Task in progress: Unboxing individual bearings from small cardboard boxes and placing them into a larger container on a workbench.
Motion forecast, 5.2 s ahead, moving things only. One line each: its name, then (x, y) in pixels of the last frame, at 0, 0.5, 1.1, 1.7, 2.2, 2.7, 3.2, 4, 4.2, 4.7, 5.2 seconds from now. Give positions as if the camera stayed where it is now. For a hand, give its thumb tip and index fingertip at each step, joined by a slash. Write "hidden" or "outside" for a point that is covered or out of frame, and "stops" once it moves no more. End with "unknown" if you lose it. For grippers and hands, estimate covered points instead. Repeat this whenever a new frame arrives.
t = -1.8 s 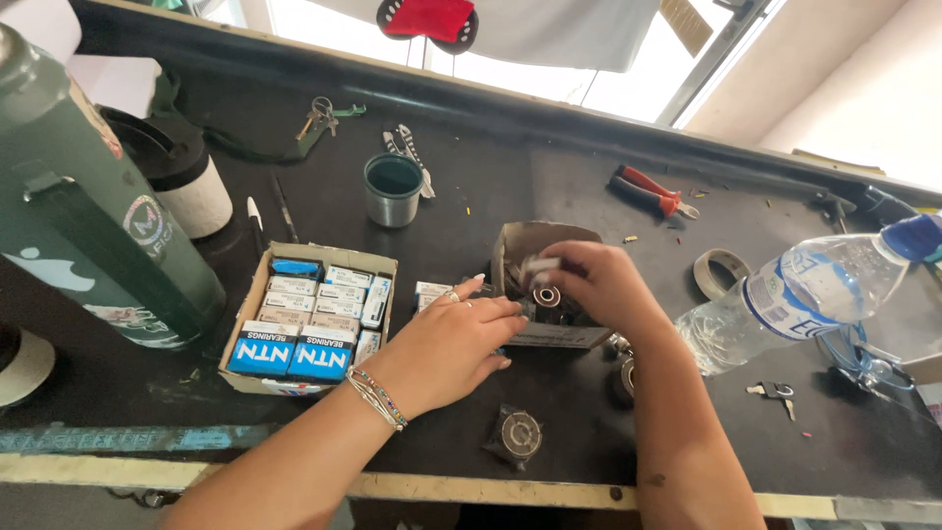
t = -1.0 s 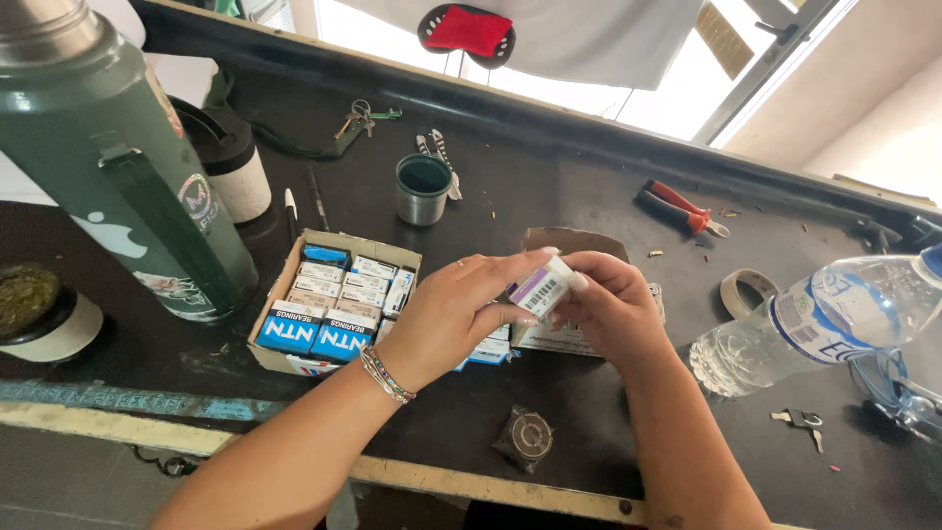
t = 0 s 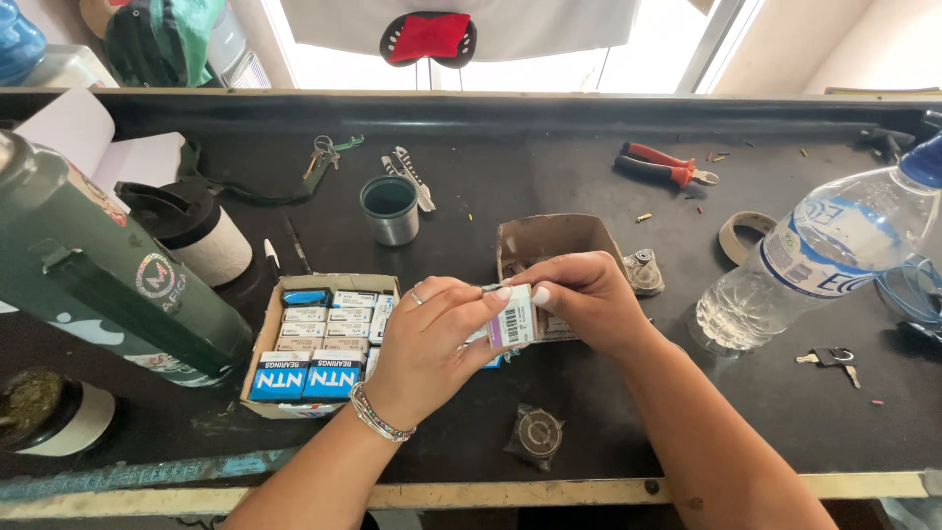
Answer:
small white and purple bearing box: (509, 318) (506, 294) (445, 387) (438, 385) hidden hidden hidden hidden hidden hidden hidden
open brown cardboard box of loose bearings: (559, 272) (559, 272) (559, 272) (559, 272) (564, 275) (559, 276) (577, 294) (580, 287) (578, 283) (576, 288) (573, 280)
bearing in bluish plastic wrap: hidden hidden hidden hidden hidden hidden (541, 321) (539, 324) (539, 320) (554, 304) (543, 445)
left hand: (508, 334)/(507, 297) (487, 316)/(459, 242) (401, 255)/(396, 235) (421, 259)/(414, 240) (522, 376)/(522, 321) (516, 399)/(525, 349) (516, 405)/(524, 370) (513, 412)/(528, 367) (513, 408)/(528, 362) (512, 407)/(529, 366) (493, 380)/(535, 351)
right hand: (531, 287)/(513, 279) (513, 300)/(504, 274) (463, 403)/(459, 384) (493, 332)/(498, 312) (598, 239)/(594, 213) (612, 232)/(597, 209) (643, 255)/(635, 224) (539, 315)/(545, 318) (547, 318)/(544, 307) (574, 287)/(571, 284) (542, 426)/(551, 424)

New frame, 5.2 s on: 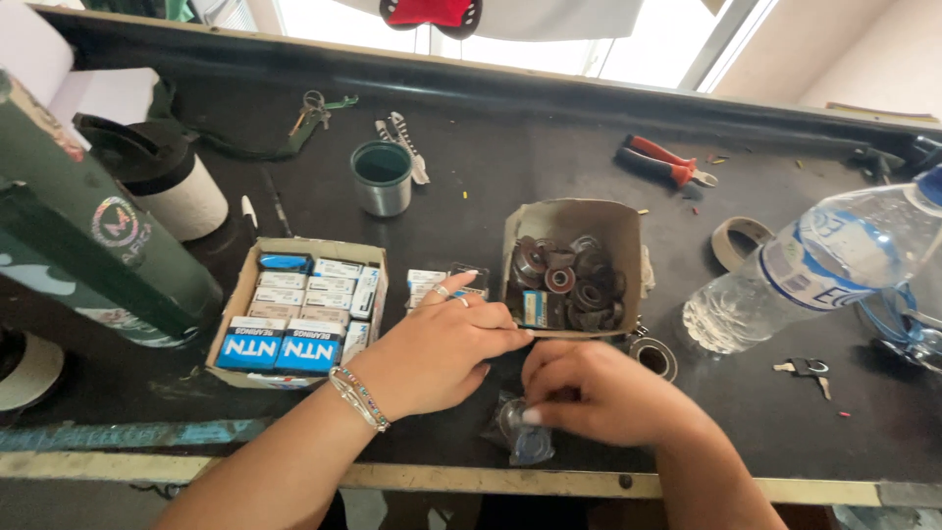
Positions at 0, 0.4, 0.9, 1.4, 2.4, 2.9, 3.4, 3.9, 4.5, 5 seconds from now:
open brown cardboard box of loose bearings: (571, 271) (566, 268) (566, 271) (558, 267) (549, 264) stops
bearing in bluish plastic wrap: (527, 437) (517, 458) stops
small blue and black bearing box: (542, 309) (542, 309) (538, 311) (567, 294) (535, 312) (530, 311) (532, 308) (488, 260) (514, 304) (468, 262)
left hand: (479, 367)/(526, 340) (475, 360)/(512, 348) (476, 361)/(517, 354) (471, 358)/(515, 344) (514, 324)/(530, 293) (503, 319)/(516, 297) (502, 311)/(519, 304) (469, 278)/(481, 250) (510, 344)/(507, 273) (466, 291)/(468, 231)
right hand: (528, 418)/(536, 417) (553, 343)/(543, 321) (538, 329)/(543, 290) (572, 303)/(561, 280) (537, 318)/(551, 292) (526, 320)/(540, 292) (535, 322)/(542, 303) (523, 320)/(535, 277) (505, 341)/(534, 280) (538, 303)/(564, 248)

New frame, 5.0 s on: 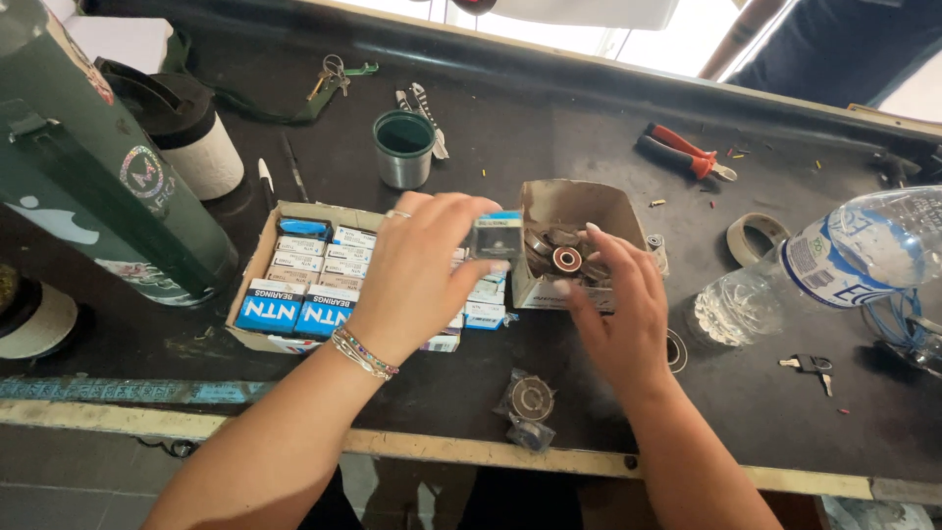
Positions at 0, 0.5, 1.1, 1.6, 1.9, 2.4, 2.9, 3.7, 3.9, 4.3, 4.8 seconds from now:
open brown cardboard box of loose bearings: (580, 246) (580, 246) (580, 246) (587, 258) (593, 264) (593, 261) (603, 252) (580, 248) stops
steel bearing in clear plastic wrap: hidden hidden hidden hidden hidden hidden hidden (550, 252) (556, 321) (535, 398) (544, 395)
left hand: (492, 266)/(499, 206) (477, 274)/(484, 220) (551, 349)/(566, 273) (554, 370)/(549, 337) (546, 366)/(541, 346) (532, 365)/(560, 344) (532, 340)/(556, 312) (544, 286)/(525, 236) (543, 324)/(543, 302) (531, 395)/(533, 377) (535, 414)/(567, 382)
right hand: (565, 282)/(595, 228) (550, 282)/(565, 243) (616, 265)/(631, 230) (596, 320)/(626, 223) (594, 324)/(618, 223) (606, 233)/(599, 236) (615, 244)/(608, 235) (564, 263)/(579, 245) (571, 329)/(576, 308) (578, 281)/(580, 270) (574, 279)/(575, 267)

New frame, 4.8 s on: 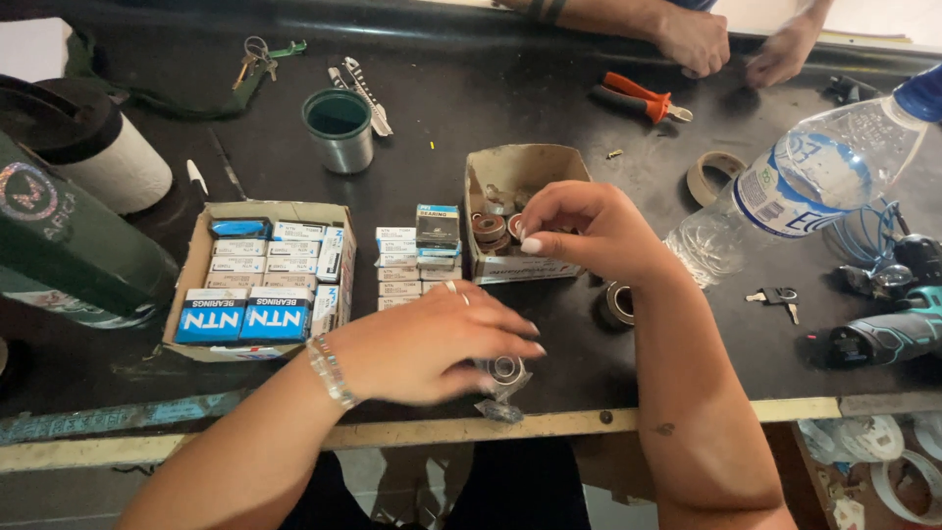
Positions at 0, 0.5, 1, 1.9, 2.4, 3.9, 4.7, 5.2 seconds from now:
open brown cardboard box of loose bearings: (527, 213) (527, 213) (527, 213) (527, 212) (534, 235) (533, 220) (532, 223) (538, 218)
bearing in bluish plastic wrap: (500, 411) (503, 423) (500, 363) (499, 371) stops
left hand: (498, 390)/(528, 353) (502, 439)/(510, 428) (509, 405)/(528, 330) (536, 355)/(517, 267) (537, 376)/(510, 324) (537, 370)/(521, 290) (532, 354)/(521, 270) (520, 297)/(504, 211)
right hand: (523, 246)/(525, 234) (518, 250)/(519, 240) (519, 242)/(519, 227) (577, 236)/(561, 170) (575, 189)/(572, 147) (533, 225)/(523, 220) (551, 200)/(543, 193) (560, 207)/(554, 204)

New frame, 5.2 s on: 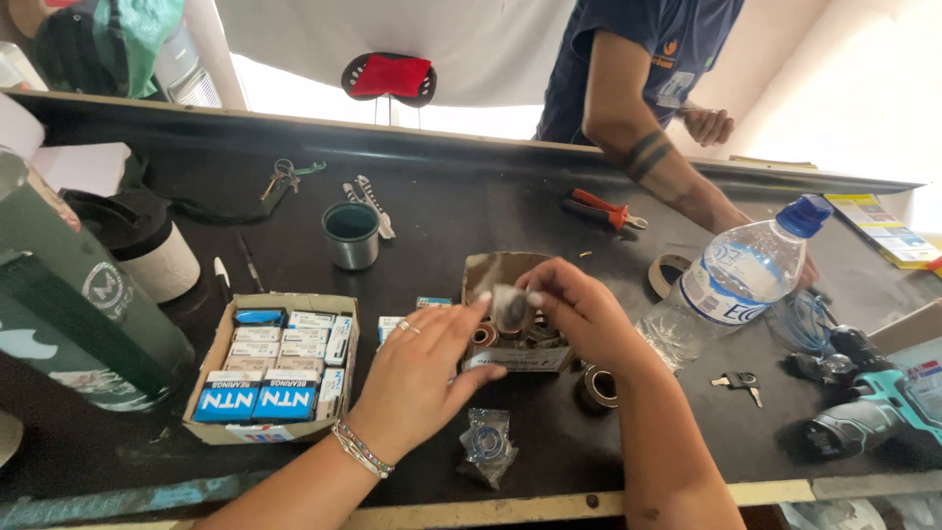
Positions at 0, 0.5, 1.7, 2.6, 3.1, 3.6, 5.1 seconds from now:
bearing in bluish plastic wrap: (486, 439) (486, 439) hidden (533, 373) (528, 387) (528, 401) (523, 414)
steel bearing in clear plastic wrap: (508, 308) (477, 351) (479, 420) (492, 438) stops
left hand: (502, 372)/(488, 300) (483, 341)/(482, 319) (487, 389)/(465, 374) (494, 472)/(511, 430) (492, 483)/(510, 410) (485, 490)/(514, 419) (517, 431)/(512, 354)
right hand: (534, 297)/(529, 294) (499, 352)/(481, 367) (502, 464)/(452, 403) (545, 406)/(517, 375) (542, 421)/(514, 383) (542, 435)/(510, 393) (557, 359)/(577, 346)

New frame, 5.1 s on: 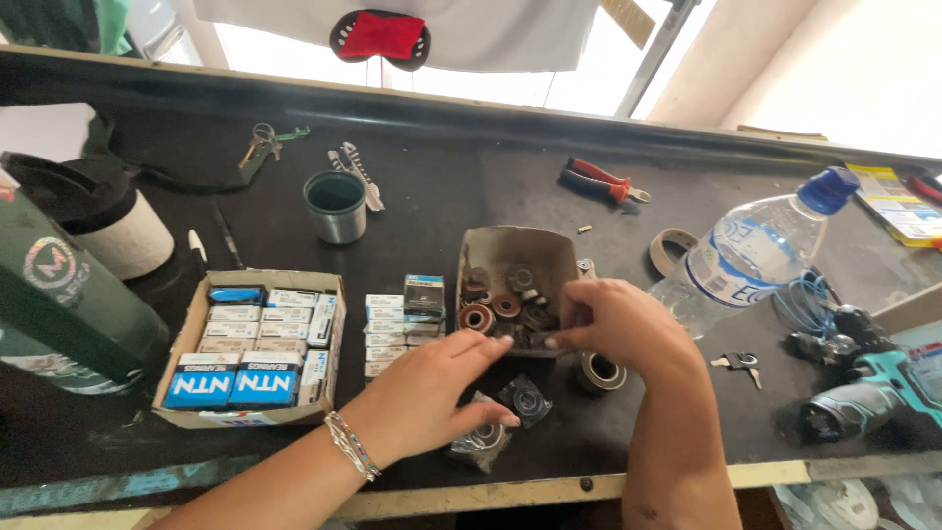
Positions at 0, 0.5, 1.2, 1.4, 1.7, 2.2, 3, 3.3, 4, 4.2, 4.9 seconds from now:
open brown cardboard box of loose bearings: (517, 291) (516, 315) (518, 317) (518, 319) (519, 317) (491, 272) (491, 272) (491, 272) (491, 272) (482, 270) (514, 268)
unwrapped bearing with brown seal: hidden hidden hidden hidden hidden (546, 328) (505, 345) (495, 354) (495, 354) hidden hidden
left hand: (514, 423)/(509, 340) (513, 437)/(497, 395) (504, 445)/(496, 406) (504, 448)/(486, 414) (505, 448)/(494, 406) (504, 425)/(499, 342) (501, 417)/(499, 320) (506, 412)/(503, 317) (513, 413)/(492, 320) (521, 421)/(494, 328) (512, 426)/(493, 337)
right hand: (557, 345)/(579, 331) (543, 309)/(550, 290) (495, 357)/(486, 320) (493, 367)/(472, 330) (487, 354)/(472, 335) (546, 358)/(540, 309) (514, 364)/(527, 343) (516, 323)/(518, 309) (511, 332)/(528, 333) (499, 291)/(505, 277) (466, 276)/(461, 244)

